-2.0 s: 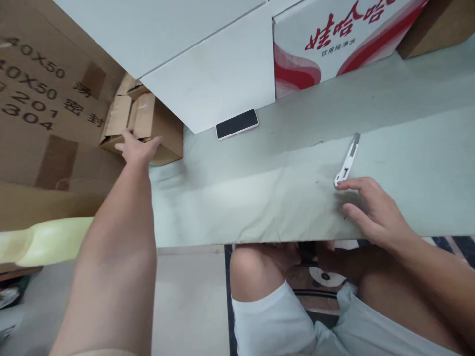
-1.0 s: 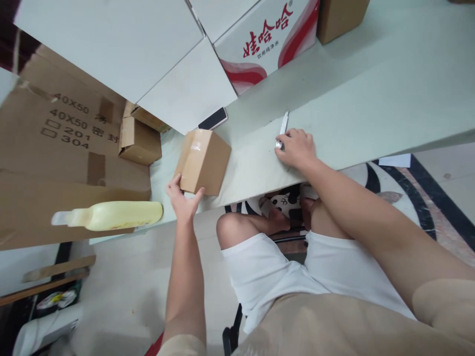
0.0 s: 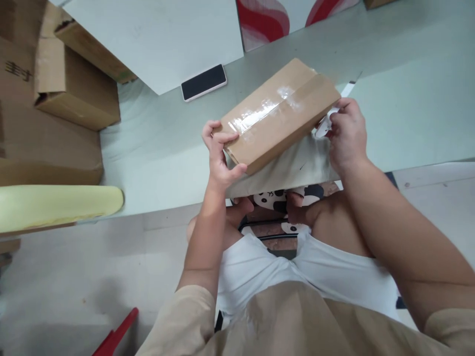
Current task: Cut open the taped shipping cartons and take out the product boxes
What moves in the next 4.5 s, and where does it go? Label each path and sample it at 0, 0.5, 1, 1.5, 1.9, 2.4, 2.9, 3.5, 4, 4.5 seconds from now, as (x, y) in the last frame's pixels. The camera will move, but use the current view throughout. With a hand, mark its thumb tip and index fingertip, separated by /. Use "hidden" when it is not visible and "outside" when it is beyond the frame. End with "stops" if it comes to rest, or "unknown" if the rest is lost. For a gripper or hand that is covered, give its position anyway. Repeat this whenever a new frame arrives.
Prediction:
narrow brown cardboard carton: (278, 117) (268, 141) (261, 144) (254, 141) (258, 142) (259, 142) (261, 141) (265, 142) stops
white utility knife: (335, 109) (354, 109) (327, 113) (295, 134) (300, 130) (341, 105) (353, 96) (371, 86) (387, 80) (390, 87)
left hand: (250, 171)/(235, 137) (223, 158)/(224, 152) (223, 165)/(225, 152) (225, 166)/(224, 153) (225, 168)/(224, 153) (226, 170)/(221, 155) stops
right hand: (326, 119)/(329, 107) (355, 124)/(338, 109) (304, 131)/(281, 130) (255, 146)/(246, 146) (261, 144)/(252, 144) (297, 122)/(284, 125) (316, 114)/(302, 113) (339, 101)/(324, 101) (361, 95)/(356, 94) (376, 88)/(369, 96)

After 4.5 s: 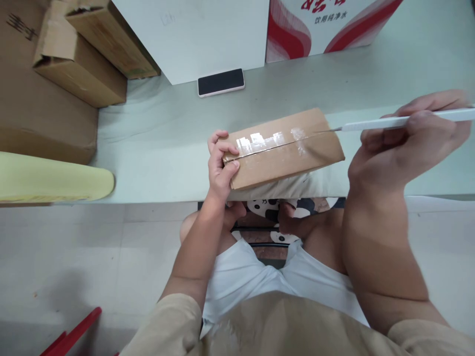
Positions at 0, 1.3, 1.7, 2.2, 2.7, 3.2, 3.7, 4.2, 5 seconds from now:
white utility knife: (407, 121) hidden (395, 118) (391, 118) (391, 114) (399, 114) (402, 122) (404, 125) (410, 125)

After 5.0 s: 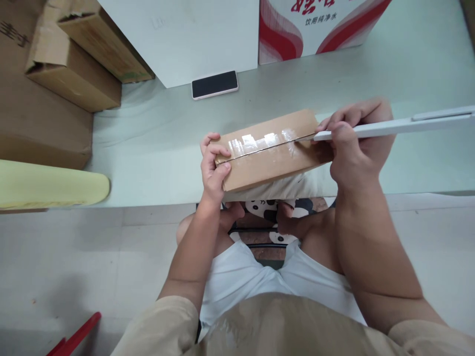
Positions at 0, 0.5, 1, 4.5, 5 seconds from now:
white utility knife: (393, 127) (400, 126) (404, 128) (341, 132) (341, 132)
left hand: (230, 171)/(225, 156) (230, 171)/(224, 156) (223, 169)/(211, 145) (215, 148)/(203, 160) (210, 174)/(235, 167)
right hand: (333, 127)/(342, 128) (349, 124)/(361, 124) (395, 112)/(380, 122) unknown

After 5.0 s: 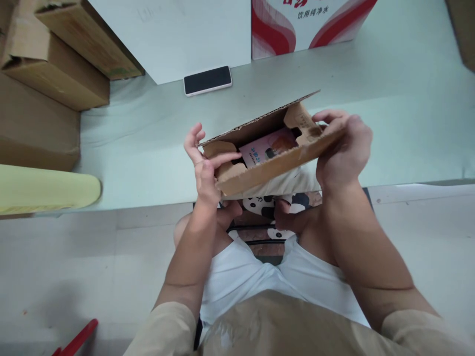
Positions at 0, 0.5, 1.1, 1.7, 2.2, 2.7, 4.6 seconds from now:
narrow brown cardboard carton: (266, 146) (258, 152) (261, 150) (258, 158) (235, 160) (235, 160) (255, 158)
pink product box: (267, 149) (267, 149) (267, 149) (267, 149) (267, 149) (266, 179) (291, 152)
left hand: (206, 170)/(231, 163) (163, 180)/(203, 170) (178, 175)/(198, 170) (195, 195)/(210, 168) (200, 195)/(215, 171) (197, 199)/(210, 176) (216, 187)/(221, 168)
right hand: (353, 114)/(315, 142) (328, 153)/(287, 169) (391, 139)/(327, 150) (420, 146)/(361, 159) (229, 178)/(219, 185) (235, 171)/(242, 176) (305, 145)/(315, 148)

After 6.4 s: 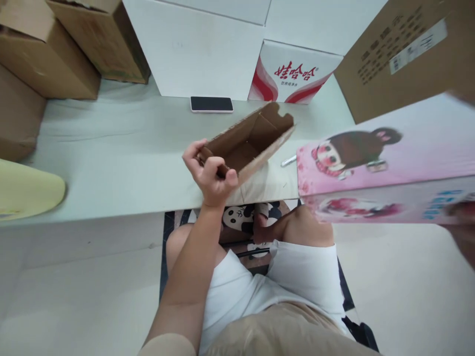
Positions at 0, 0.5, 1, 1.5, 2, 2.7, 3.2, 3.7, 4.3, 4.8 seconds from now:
narrow brown cardboard carton: (245, 146) (246, 137) (231, 130) (217, 124) stops
pink product box: hidden (296, 167) (306, 166) (322, 187) (312, 180) (339, 84) (343, 57) (345, 137) (340, 121) (325, 93)
left hand: (236, 177)/(222, 171) (235, 173)/(215, 150) unknown

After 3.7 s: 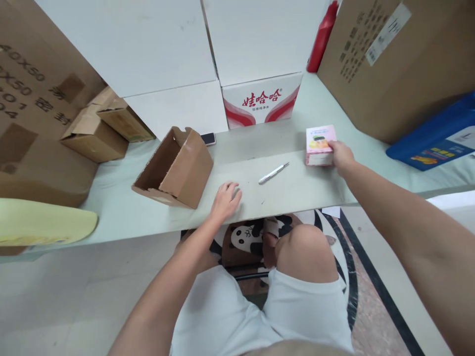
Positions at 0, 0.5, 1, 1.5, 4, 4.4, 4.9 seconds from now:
narrow brown cardboard carton: (175, 168) (175, 168) (175, 168) (175, 168) hidden (296, 93) (296, 93)
pink product box: (320, 145) (313, 130) (299, 106) (299, 104) hidden hidden hidden
left hand: (240, 192)/(240, 187) (240, 198)/(241, 191) (236, 200)/(238, 194) (239, 201)/(240, 194) (238, 201)/(239, 193) (240, 201)/(241, 194) (217, 192)/(221, 187)
right hand: (329, 143)/(326, 145) (305, 144)/(312, 129) (297, 116)/(302, 102) (262, 127)/(259, 116) unknown

